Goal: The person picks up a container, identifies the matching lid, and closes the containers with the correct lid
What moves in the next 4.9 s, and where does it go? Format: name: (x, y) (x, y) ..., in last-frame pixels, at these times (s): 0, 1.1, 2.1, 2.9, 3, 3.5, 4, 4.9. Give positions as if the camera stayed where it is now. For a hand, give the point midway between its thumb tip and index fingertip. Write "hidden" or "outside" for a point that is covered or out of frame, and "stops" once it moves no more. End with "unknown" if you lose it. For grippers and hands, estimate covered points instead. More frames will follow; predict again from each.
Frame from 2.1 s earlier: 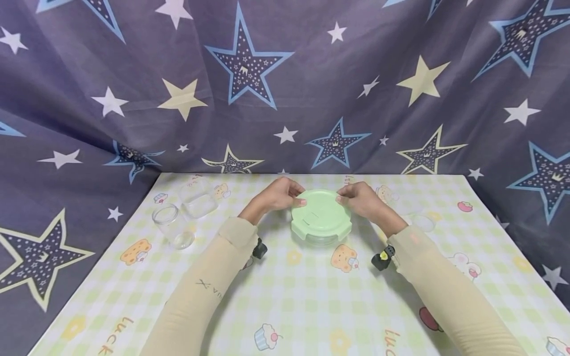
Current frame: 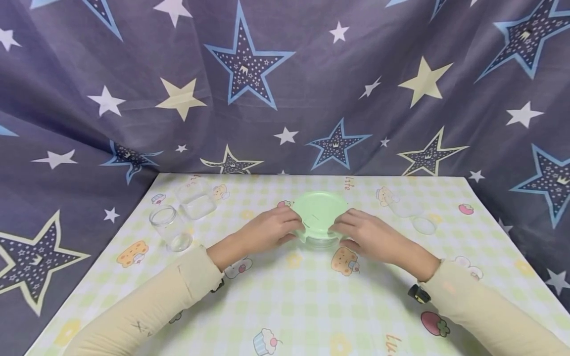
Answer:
round glass container with green lid: (321, 218) (321, 217) (321, 204) (323, 195) (323, 194) (324, 188) (324, 184) (324, 183)
left hand: (293, 234) (297, 234) (299, 220) (302, 208) (303, 207) (304, 200) (305, 195) (305, 192)
right hand: (327, 237) (326, 238) (328, 224) (328, 211) (328, 209) (329, 201) (330, 197) (331, 195)

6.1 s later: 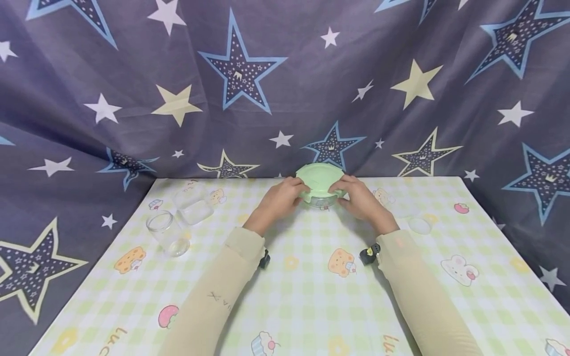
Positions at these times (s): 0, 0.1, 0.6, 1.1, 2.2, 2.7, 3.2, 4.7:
left hand: (297, 196) (294, 196) (274, 192) (249, 191) (188, 194) (172, 204) (161, 210) (160, 227)

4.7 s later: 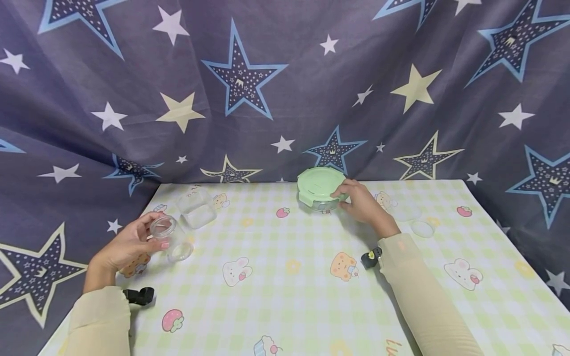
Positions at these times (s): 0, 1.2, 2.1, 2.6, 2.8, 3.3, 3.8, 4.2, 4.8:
clear cylindrical jar: (172, 238) (189, 229) (228, 221) (250, 215) (257, 213) (276, 211) (292, 212) (302, 212) (313, 213)
left hand: (163, 231) (181, 221) (221, 212) (243, 208) (250, 205) (270, 201) (286, 203) (296, 205) (308, 206)

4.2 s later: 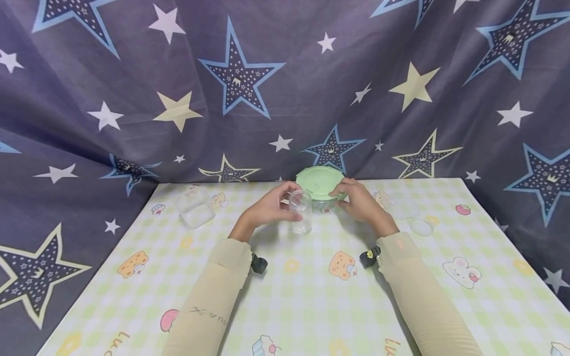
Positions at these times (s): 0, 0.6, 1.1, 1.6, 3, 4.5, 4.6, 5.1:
clear cylindrical jar: (300, 212) (311, 213) stops
left hand: (295, 204) (306, 205) stops
right hand: (327, 198) (326, 199) (326, 199) (327, 200) (352, 191) (418, 217) (418, 220) (417, 223)

